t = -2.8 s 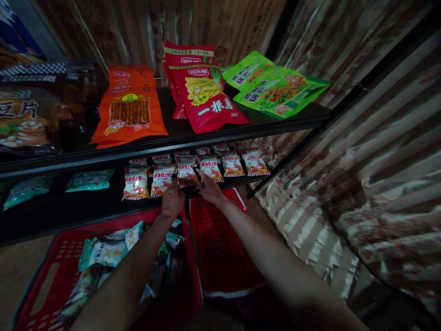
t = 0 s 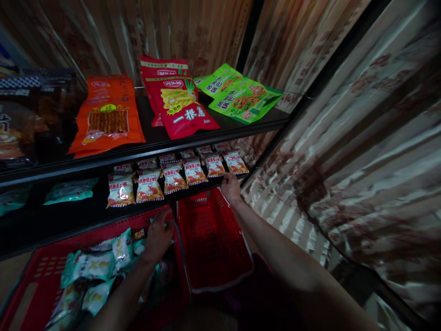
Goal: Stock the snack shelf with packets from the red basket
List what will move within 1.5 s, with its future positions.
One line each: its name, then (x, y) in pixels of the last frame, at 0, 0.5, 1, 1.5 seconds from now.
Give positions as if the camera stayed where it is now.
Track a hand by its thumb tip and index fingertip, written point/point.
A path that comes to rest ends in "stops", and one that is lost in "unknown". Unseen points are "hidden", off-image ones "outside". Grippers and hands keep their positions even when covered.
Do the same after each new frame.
left hand: (168, 221)/(172, 210) (123, 309)/(132, 291) outside/(104, 308) outside
right hand: (225, 181)/(221, 174) (210, 199)/(202, 194) (160, 272)/(156, 276) (128, 307)/(123, 296)

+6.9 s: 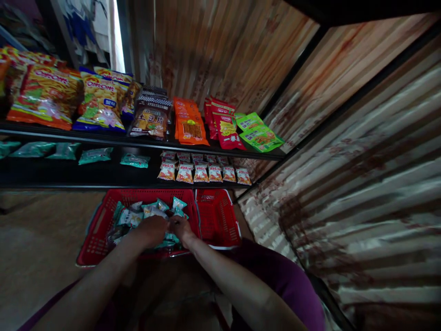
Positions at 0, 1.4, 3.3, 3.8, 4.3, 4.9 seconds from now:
white and orange snack packet: hidden (152, 190) (149, 215) (148, 206) (144, 195) (121, 184)
left hand: (160, 229)/(164, 233) (120, 217)/(125, 220) (104, 267)/(118, 255) (114, 256)/(128, 245) (123, 233)/(133, 228) unknown
right hand: (165, 222)/(169, 222) (157, 191)/(161, 196) (160, 222)/(164, 220) (156, 212)/(160, 212) (153, 200)/(156, 202) (128, 191)/(130, 192)

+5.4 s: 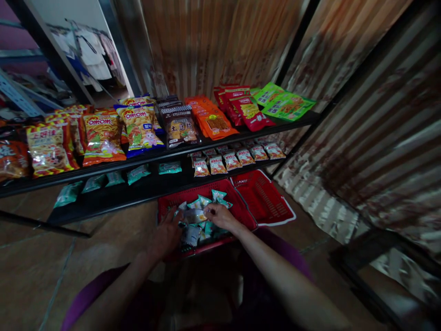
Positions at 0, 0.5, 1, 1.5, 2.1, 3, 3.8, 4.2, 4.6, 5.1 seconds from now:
white and orange snack packet: (195, 216) (186, 207) (187, 205) (189, 200) (186, 203) (186, 199) (189, 214) (188, 215) (190, 218) (192, 218)
left hand: (178, 229)/(182, 213) (176, 211)/(175, 202) (174, 199)/(172, 203) (177, 194)/(175, 198) (175, 191)/(174, 196) (170, 193)/(173, 195) (187, 210)/(187, 204) (183, 203)/(184, 203) (184, 206)/(183, 207) (183, 202)/(180, 209)
right hand: (206, 214)/(205, 217) (194, 202)/(195, 205) (196, 195)/(199, 198) (199, 195)/(202, 196) (198, 200)/(200, 200) (198, 205)/(203, 206) (193, 200)/(194, 198) (192, 203)/(193, 204) (194, 205)/(193, 207) (193, 199)/(193, 199)

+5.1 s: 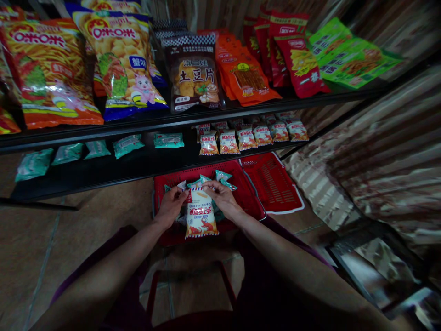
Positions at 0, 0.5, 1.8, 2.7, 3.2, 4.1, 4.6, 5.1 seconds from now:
white and orange snack packet: (201, 212) (186, 192) (183, 192) (188, 187) (191, 186) (197, 199) (198, 193) (201, 193)
left hand: (190, 191)/(185, 198) (169, 181)/(166, 187) (165, 179)/(161, 185) (178, 183)/(177, 179) (185, 194)/(184, 184) (189, 207)/(189, 190) (195, 209)/(194, 208) (198, 209)/(194, 208)
right hand: (203, 188)/(202, 187) (202, 202)/(204, 197) (201, 199)/(203, 199) (203, 198)/(209, 196) (202, 195)/(209, 195) (215, 179)/(216, 180) (216, 181)/(220, 181) (219, 177)/(223, 177)

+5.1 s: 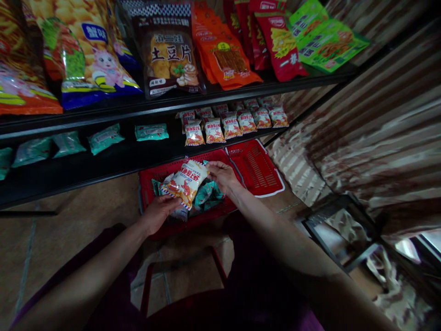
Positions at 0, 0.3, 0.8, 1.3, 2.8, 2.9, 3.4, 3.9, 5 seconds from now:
white and orange snack packet: (187, 183) (186, 180) (188, 180) (174, 170) (188, 178) (176, 178) (174, 180) (184, 180) (190, 188)
left hand: (184, 200)/(180, 199) (185, 199)/(182, 202) (185, 200)/(184, 205) (170, 189)/(173, 188) (180, 191)/(178, 176) (178, 188)/(177, 175) (165, 189)/(171, 184) (173, 192)/(175, 190) (180, 201)/(179, 203)
right hand: (204, 166)/(208, 165) (203, 165)/(207, 165) (205, 165)/(208, 164) (198, 165)/(193, 168) (192, 173)/(192, 167) (190, 177)/(186, 169) (204, 160)/(201, 164) (199, 166)/(202, 168) (200, 165)/(201, 166)

